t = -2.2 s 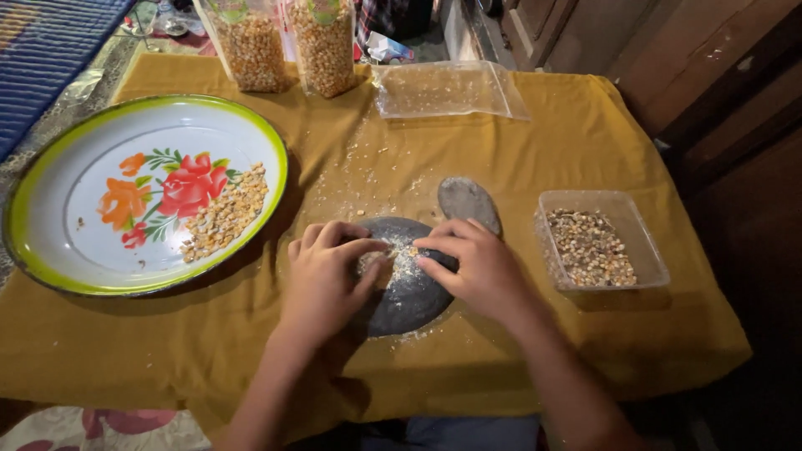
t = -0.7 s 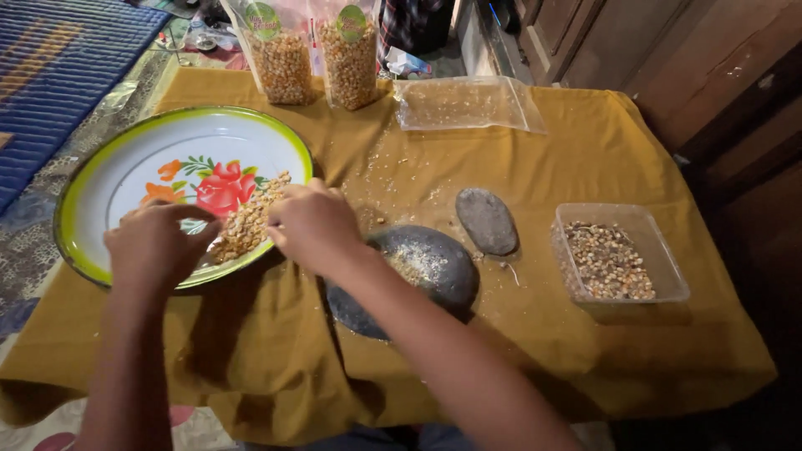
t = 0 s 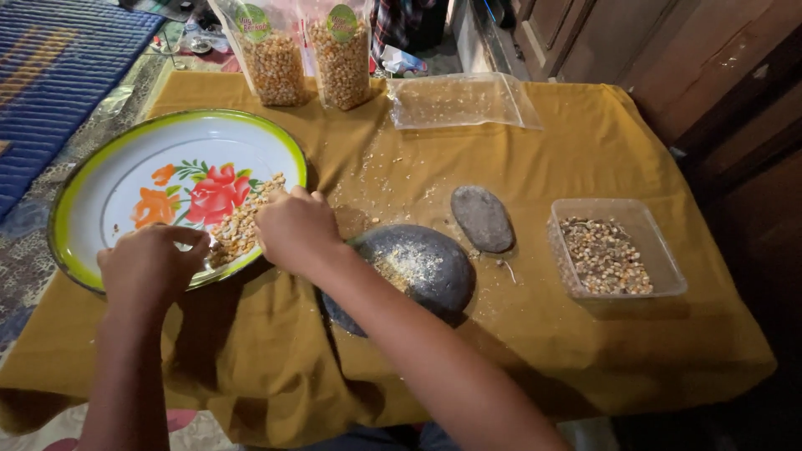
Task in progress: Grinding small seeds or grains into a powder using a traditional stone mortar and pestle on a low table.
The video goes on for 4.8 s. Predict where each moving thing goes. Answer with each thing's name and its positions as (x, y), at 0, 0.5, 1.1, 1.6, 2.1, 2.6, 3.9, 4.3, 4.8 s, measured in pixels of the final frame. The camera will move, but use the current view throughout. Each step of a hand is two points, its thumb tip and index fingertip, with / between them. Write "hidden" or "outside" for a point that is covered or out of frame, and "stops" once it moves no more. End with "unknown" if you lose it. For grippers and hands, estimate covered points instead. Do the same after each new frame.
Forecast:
left hand: (205, 242)/(206, 249) (339, 224)/(344, 217) (364, 208)/(365, 213) (364, 207)/(365, 215) (365, 208)/(365, 215) (461, 202)/(464, 196) (598, 269)/(592, 271) stops
right hand: (258, 230)/(275, 244) (434, 178)/(425, 173) (481, 191)/(479, 188) (481, 192)/(480, 189) (481, 192)/(480, 187) (503, 198)/(500, 175) (619, 284)/(610, 283) (619, 285)/(608, 280) (617, 285)/(616, 281)

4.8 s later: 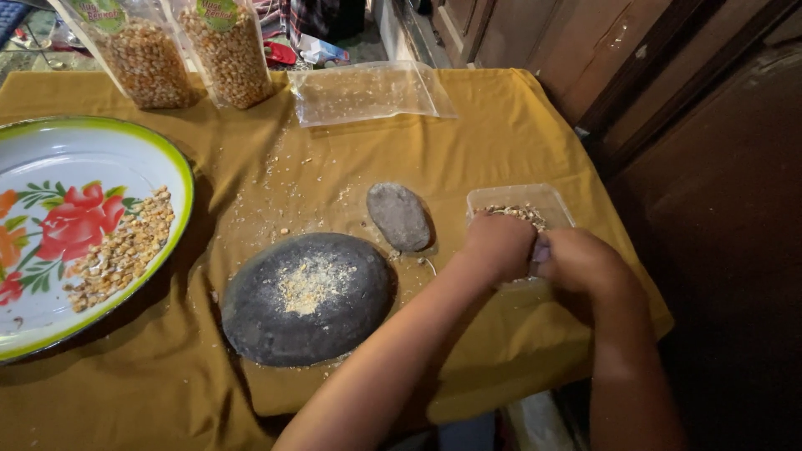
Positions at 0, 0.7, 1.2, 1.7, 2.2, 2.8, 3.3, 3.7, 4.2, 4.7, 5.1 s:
small oval grey pestle stone: (399, 215) (399, 215) (399, 215) (399, 215) (399, 215) (399, 215) (399, 215) (383, 214) (355, 212) (351, 217) (342, 231)
left hand: (522, 255)/(516, 253) (521, 256)/(516, 256) (510, 241)/(507, 233) (325, 276)/(321, 269) (321, 268)/(321, 264) (280, 212)/(285, 212) stops
right hand: (537, 269)/(536, 264) (543, 263)/(538, 252) (533, 230)/(529, 216) (352, 271)/(345, 261) (343, 257)/(337, 251) (383, 223)/(396, 183) (381, 226)/(406, 189) (372, 231)/(382, 183) (345, 232)/(344, 176) (340, 240)/(337, 181) (332, 254)/(321, 197)

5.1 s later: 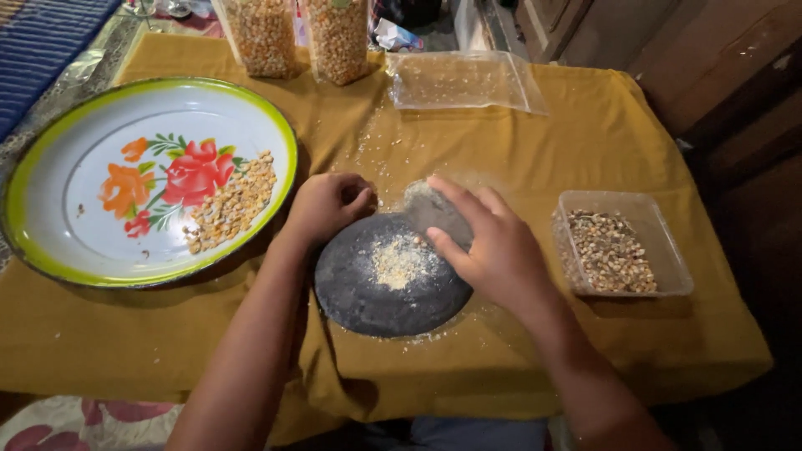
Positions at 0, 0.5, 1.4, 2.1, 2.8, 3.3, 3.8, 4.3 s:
small oval grey pestle stone: (439, 214) (436, 221) (424, 231) (407, 221) (393, 232) stops
right hand: (432, 235)/(430, 178) (433, 246)/(428, 192) (422, 249)/(414, 200) (405, 246)/(398, 187) (392, 251)/(375, 204) (395, 254)/(385, 209) (396, 253)/(382, 207) (392, 251)/(376, 209)

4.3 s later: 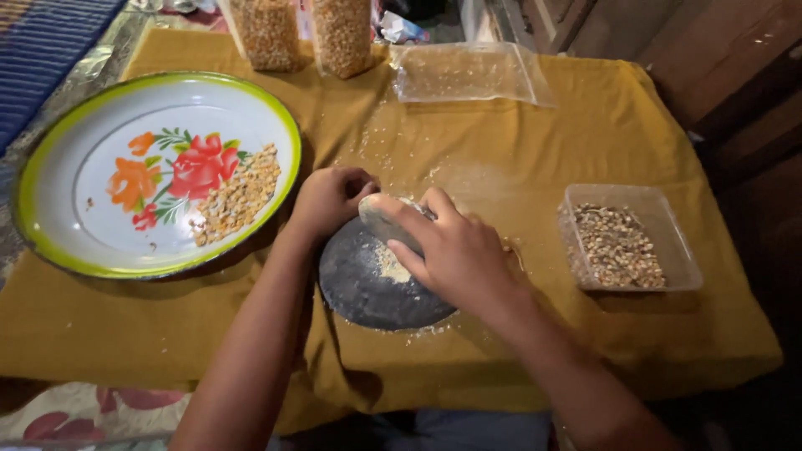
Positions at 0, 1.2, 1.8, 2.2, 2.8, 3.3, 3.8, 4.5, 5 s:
small oval grey pestle stone: (393, 225) (479, 184) (489, 189) stops
left hand: (375, 189)/(375, 186) (378, 189)/(378, 186) (375, 189)/(375, 188) (377, 193)/(378, 192) (387, 250)/(388, 233) (390, 253)/(389, 245) (367, 250)/(362, 247) (222, 208)/(209, 205) (282, 205)/(286, 188)
right hand: (394, 244)/(378, 202) (474, 184)/(487, 150) (479, 187)/(502, 165) (485, 180)/(509, 162) (420, 259)/(421, 241) (415, 254)/(411, 247) (393, 247)/(393, 245) (257, 200)/(260, 199) (344, 169)/(339, 169)

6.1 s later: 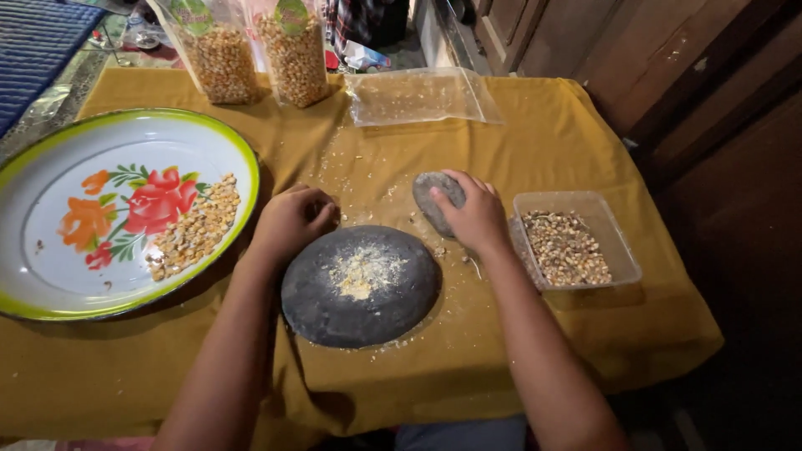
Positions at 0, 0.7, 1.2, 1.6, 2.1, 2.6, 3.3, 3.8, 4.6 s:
left hand: (335, 208)/(334, 206) (363, 196)/(361, 191) (565, 250)/(556, 240) (561, 245)/(558, 256) (559, 250)/(557, 260) (565, 249)/(557, 256) (416, 253)/(412, 250) (366, 256)/(359, 257) (336, 209)/(335, 209)
right hand: (434, 196)/(443, 174) (437, 196)/(449, 162) (570, 270)/(571, 257) (579, 270)/(574, 267) (573, 270)/(566, 267) (572, 272)/(566, 273) (469, 256)/(465, 247) (387, 256)/(382, 253) (426, 207)/(446, 176)

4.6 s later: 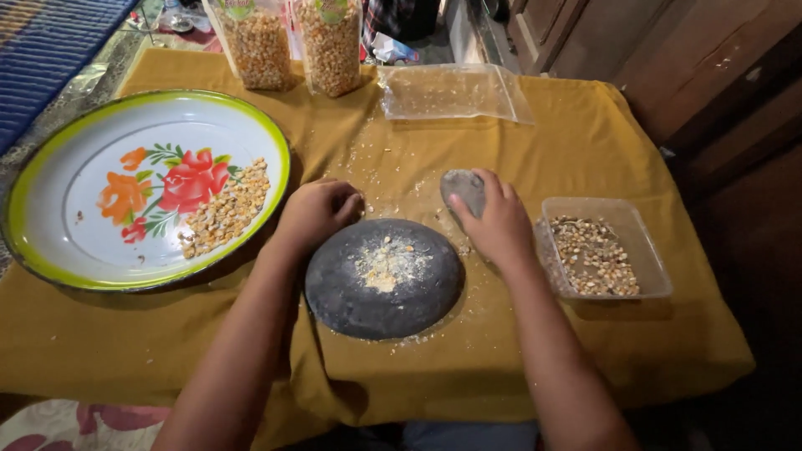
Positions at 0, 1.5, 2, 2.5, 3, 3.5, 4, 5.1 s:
small oval grey pestle stone: (466, 200) (420, 231) (424, 219) (428, 218) (428, 223) (396, 214) (399, 203) (459, 185)
right hand: (452, 203)/(474, 172) (407, 248)/(403, 203) (414, 238)/(413, 185) (420, 236)/(419, 182) (420, 240)/(417, 187) (386, 233)/(380, 181) (393, 222)/(390, 166) (452, 188)/(464, 148)

